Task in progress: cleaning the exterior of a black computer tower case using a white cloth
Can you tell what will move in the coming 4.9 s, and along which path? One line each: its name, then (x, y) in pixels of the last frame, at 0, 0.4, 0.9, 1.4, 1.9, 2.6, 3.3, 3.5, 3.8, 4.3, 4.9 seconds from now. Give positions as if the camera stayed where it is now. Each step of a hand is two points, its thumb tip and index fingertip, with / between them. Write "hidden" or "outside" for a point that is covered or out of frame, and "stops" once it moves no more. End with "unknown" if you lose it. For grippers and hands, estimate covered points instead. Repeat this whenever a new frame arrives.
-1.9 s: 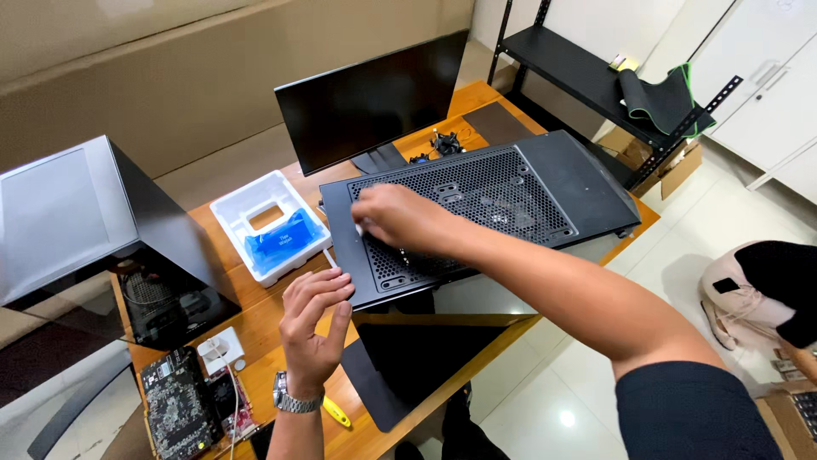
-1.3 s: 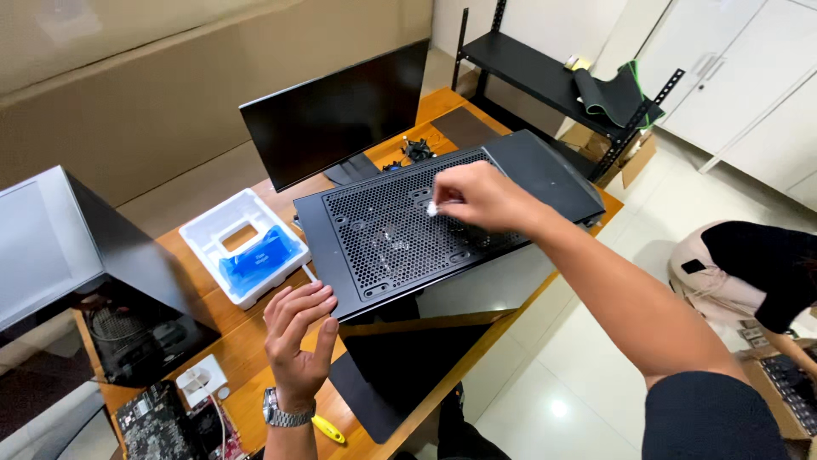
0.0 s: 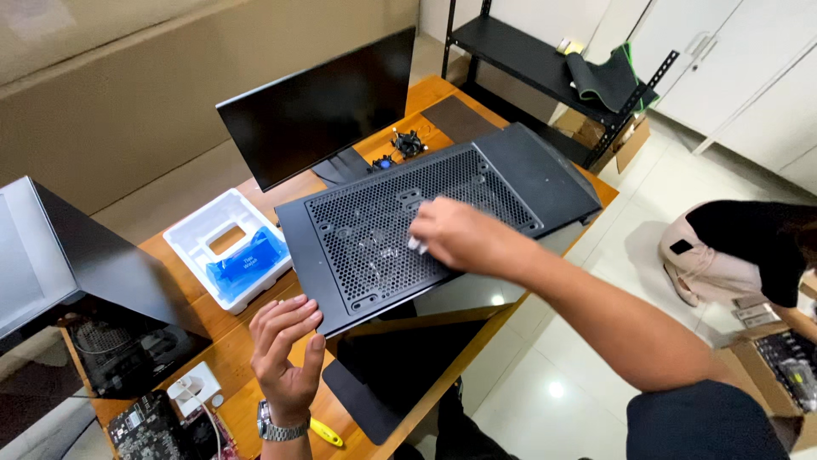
small white cloth: (416, 244) (440, 215) (411, 229) (402, 240) (460, 236) (401, 201) (403, 207) (408, 183) (406, 182) (354, 204) (444, 185)
right hand: (424, 241)/(424, 245) (442, 227)/(438, 224) (416, 243)/(418, 241) (413, 245)/(413, 247) (462, 242)/(458, 243) (411, 203)/(407, 206) (418, 203)/(412, 209) (411, 186)/(409, 181) (410, 184)/(406, 185) (366, 195)/(363, 198) (448, 186)/(446, 191)

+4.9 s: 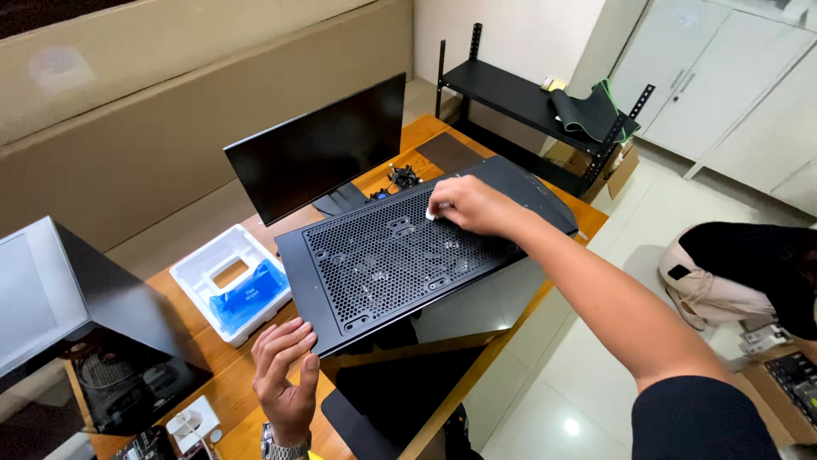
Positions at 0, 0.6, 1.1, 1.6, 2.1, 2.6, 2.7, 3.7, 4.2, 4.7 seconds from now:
black computer tower case: (415, 284) (407, 284) (412, 287) (420, 282) (429, 269) (441, 271) (440, 269) (424, 274) (422, 276) (405, 279)
small white cloth: (433, 212) (482, 208) (502, 215) (508, 231) (477, 203) (494, 233) (511, 254) (539, 217) (484, 204) (589, 232)
left hand: (314, 352)/(316, 341) (312, 351)/(314, 340) (311, 348)/(313, 336) (310, 348)/(312, 335) (301, 351)/(306, 338) (307, 359)/(309, 342) (306, 359)/(308, 342) (302, 364)/(303, 346) (305, 363)/(304, 347) (291, 371)/(285, 353)
right hand: (437, 213)/(434, 217) (488, 216)/(481, 220) (508, 212)/(503, 205) (512, 229)/(502, 236) (477, 205)/(476, 210) (494, 226)/(494, 232) (509, 245)/(510, 251) (547, 214)/(544, 219) (489, 210)/(490, 212) (596, 231)/(596, 226)

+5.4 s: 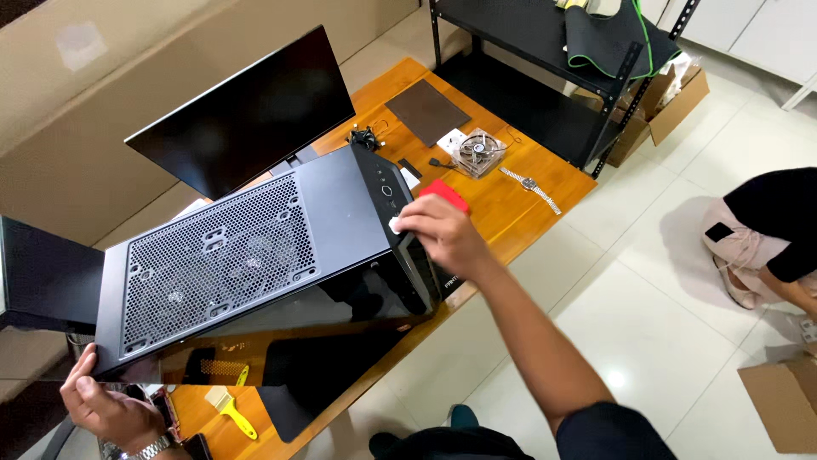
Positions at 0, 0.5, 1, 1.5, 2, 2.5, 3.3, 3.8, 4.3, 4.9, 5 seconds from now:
black computer tower case: (271, 275) (267, 272) (266, 277) (260, 277) (262, 276) (257, 275) (256, 274) (255, 274) (261, 275) (255, 272) (254, 273)
small white cloth: (396, 225) (407, 204) (343, 148) (403, 202) (352, 164) (401, 221) (411, 195) (388, 188) (346, 147) (370, 198) (354, 170)
right hand: (415, 224)/(404, 221) (414, 203)/(405, 208) (351, 147)/(349, 145) (412, 202)/(402, 195) (361, 169)/(353, 166) (410, 222)/(402, 226) (415, 195)/(411, 187) (405, 197)/(391, 190) (362, 150)/(351, 151) (385, 200)/(370, 200) (373, 178)/(359, 180)

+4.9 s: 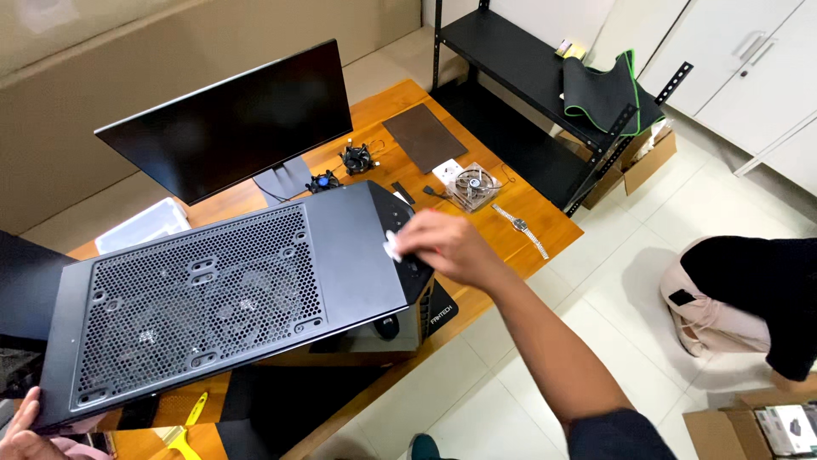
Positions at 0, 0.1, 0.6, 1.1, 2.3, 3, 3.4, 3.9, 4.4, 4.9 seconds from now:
small white cloth: (392, 245) (376, 211) (405, 236) (406, 232) (403, 202) (400, 203) (393, 186) (413, 287) (415, 246) (427, 267)
left hand: (35, 444)/(30, 408) (24, 440)/(32, 409) (22, 444)/(36, 413) (16, 438)/(36, 408) (17, 439)/(34, 408) (32, 441)/(28, 416) (21, 440)/(25, 406) (53, 415)/(24, 404) (14, 456)/(25, 419) (51, 406)/(27, 412)
right hand: (407, 248)/(393, 248) (395, 222)/(381, 223) (419, 241)/(403, 244) (419, 234)/(405, 238) (415, 208)/(400, 210) (413, 213)/(395, 213) (400, 195)/(391, 192) (426, 282)/(417, 283) (423, 253)/(414, 251) (443, 270)/(431, 275)

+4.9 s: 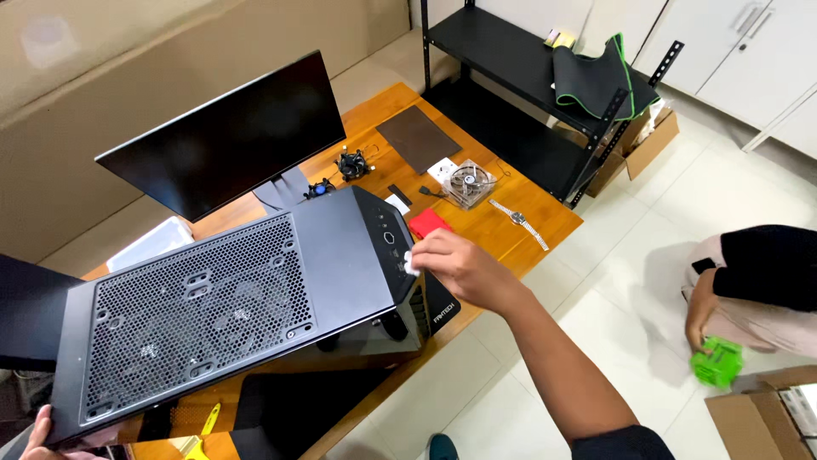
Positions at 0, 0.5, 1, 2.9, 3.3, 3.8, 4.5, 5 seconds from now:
black computer tower case: (243, 313) (248, 310) (253, 323) (255, 327) (255, 327) (249, 327) (246, 314) (252, 318)
small white cloth: (410, 262) (374, 195) (346, 238) (431, 345) (442, 282) (405, 298) (426, 235) (428, 243)
left hand: (62, 417)/(42, 424) (51, 439)/(57, 419) (39, 444)/(63, 416) outside (407, 327)/(416, 304) (384, 291)/(384, 253) (402, 273)/(386, 237) (380, 242)/(376, 213)
right hand: (426, 264)/(415, 270) (382, 202)/(374, 202) (355, 238)/(352, 245) (439, 342)/(437, 335) (443, 291)/(443, 286) (424, 288)/(411, 292) (425, 241)/(422, 233) (424, 257)/(423, 256)

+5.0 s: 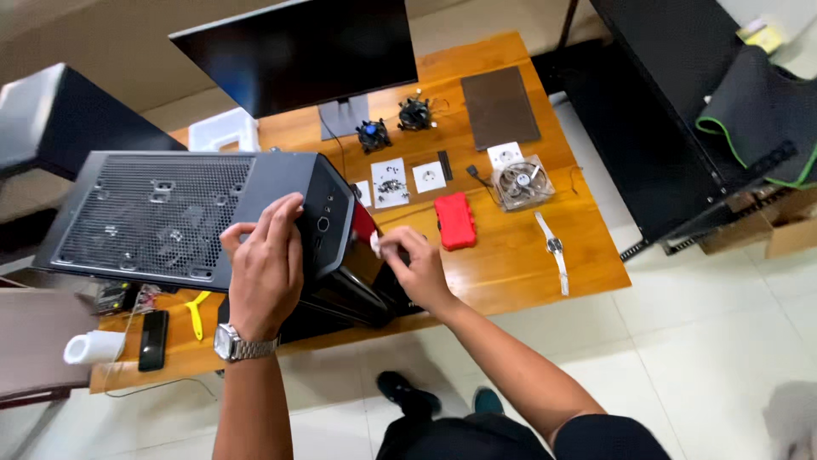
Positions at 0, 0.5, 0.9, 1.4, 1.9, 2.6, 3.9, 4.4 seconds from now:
black computer tower case: (223, 233) (222, 238) (213, 231) (213, 231) (213, 231) (249, 229) (253, 246) (240, 231)
small white cloth: (375, 243) (375, 207) (458, 258) (464, 294) (464, 272) (478, 266) stops
left hand: (295, 228)/(304, 197) (296, 229)/(314, 205) (325, 269)/(335, 251) (411, 355)/(406, 337) (353, 310)/(349, 339) (379, 335)/(379, 328) (69, 322)/(77, 308) outside/(6, 262)
right hand: (377, 252)/(374, 251) (383, 213)/(380, 210) (457, 260)/(456, 254) (464, 292)/(462, 286) (465, 287)/(465, 279) (411, 253)/(403, 253) (421, 279)/(416, 282) (421, 291)/(419, 299)

